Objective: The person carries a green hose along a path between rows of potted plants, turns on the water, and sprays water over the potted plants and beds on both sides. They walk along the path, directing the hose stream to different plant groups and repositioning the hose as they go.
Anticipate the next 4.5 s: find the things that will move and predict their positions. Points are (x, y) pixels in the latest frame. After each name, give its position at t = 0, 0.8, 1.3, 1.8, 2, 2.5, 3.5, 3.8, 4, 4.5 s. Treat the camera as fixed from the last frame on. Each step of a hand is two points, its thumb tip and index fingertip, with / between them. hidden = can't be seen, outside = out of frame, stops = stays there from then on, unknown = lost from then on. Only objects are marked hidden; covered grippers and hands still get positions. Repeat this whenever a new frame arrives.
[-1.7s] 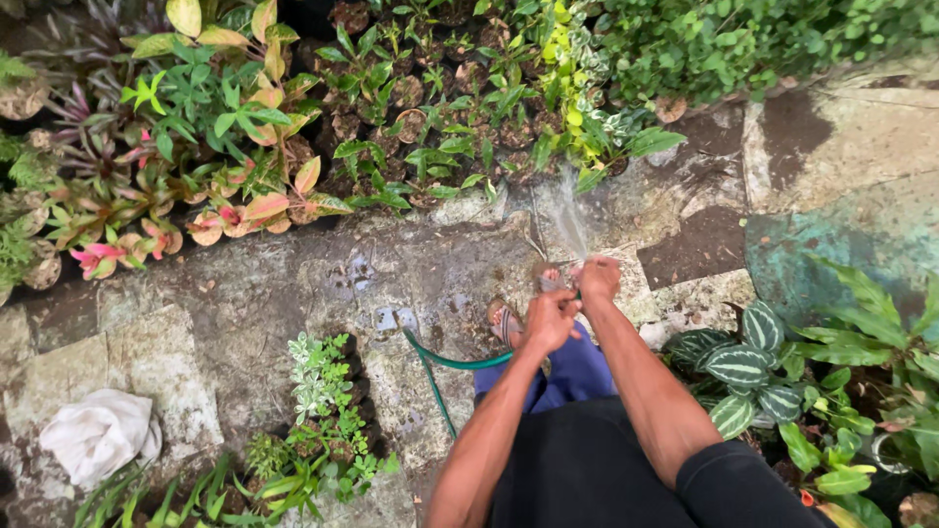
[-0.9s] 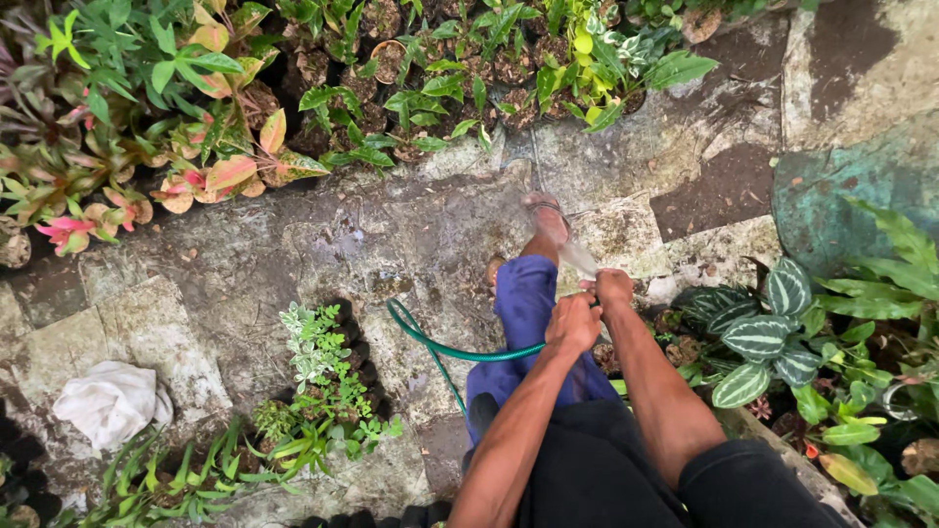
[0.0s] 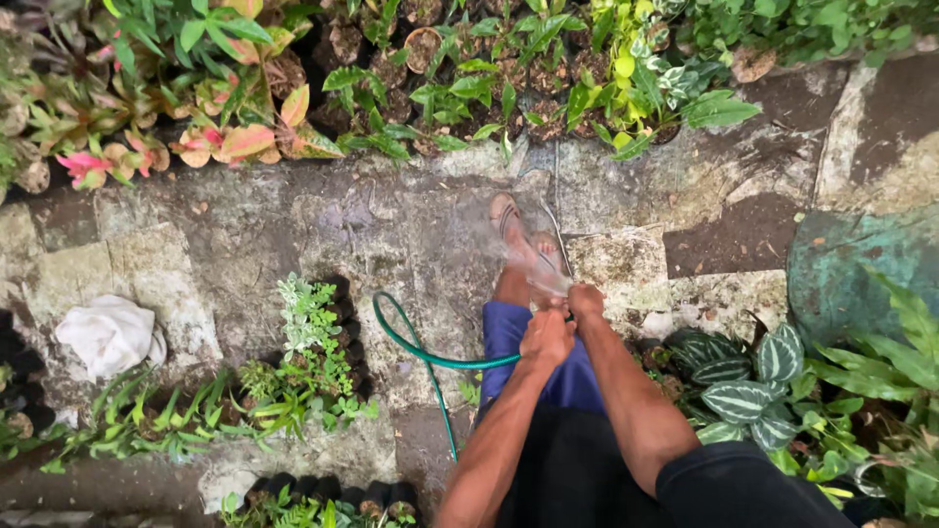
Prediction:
green garden hose: (481, 364) (465, 324) (389, 377) (345, 374) (343, 362) (344, 354) (393, 242) (394, 252) (390, 296) (406, 241)
left hand: (574, 325)/(567, 311) (573, 270)/(573, 256) (493, 307)/(496, 288) (434, 298)/(436, 279) (420, 278)/(420, 257) (418, 268)/(418, 247) (415, 186)/(407, 168) (423, 210)/(408, 186) (244, 126)/(283, 85) (302, 116)/(344, 59)
right hand: (571, 277)/(560, 287) (617, 196)/(621, 188) (536, 114)/(529, 103) (484, 73)/(496, 102) (475, 100)/(471, 106) (468, 75)/(472, 88) (443, 121)/(433, 130) (457, 97)/(438, 117) (367, 155)/(381, 180) (384, 84)/(393, 116)

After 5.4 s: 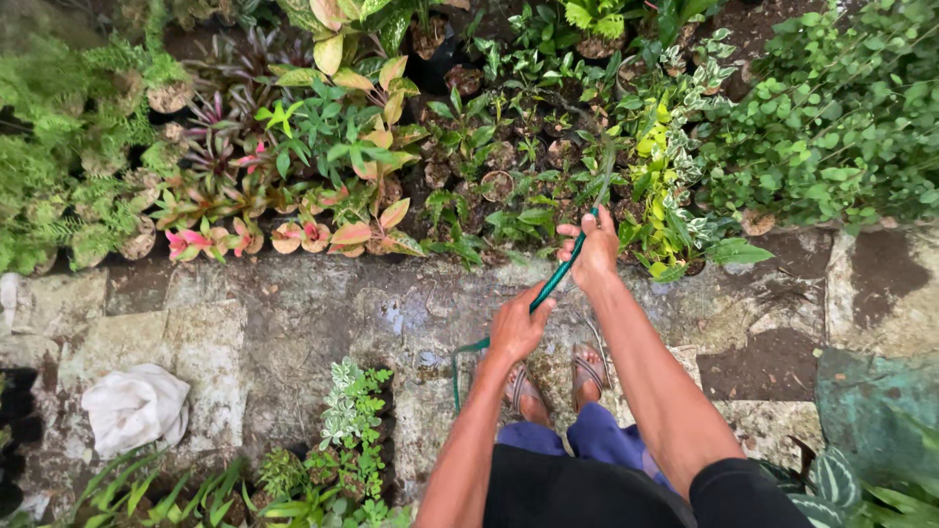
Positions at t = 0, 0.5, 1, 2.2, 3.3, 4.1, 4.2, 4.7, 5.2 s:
green garden hose: (549, 287) (563, 343) (520, 392) (471, 377) (453, 397) (320, 262) (346, 247) (471, 297) (437, 316)
left hand: (550, 300)/(546, 282) (560, 364)/(556, 355) (499, 395)/(493, 391) (469, 277)/(446, 261) (445, 304)/(421, 290) (349, 260)/(386, 278) (370, 234)/(404, 251) (480, 315)/(474, 318) (412, 359)/(411, 360)
right hand: (588, 220)/(592, 207) (637, 248)/(640, 241) (580, 248)/(574, 240) (414, 219)/(408, 218) (389, 216)/(391, 221) (223, 216)/(240, 198) (227, 217)/(231, 204) (280, 130)/(282, 130) (405, 161)/(404, 170)

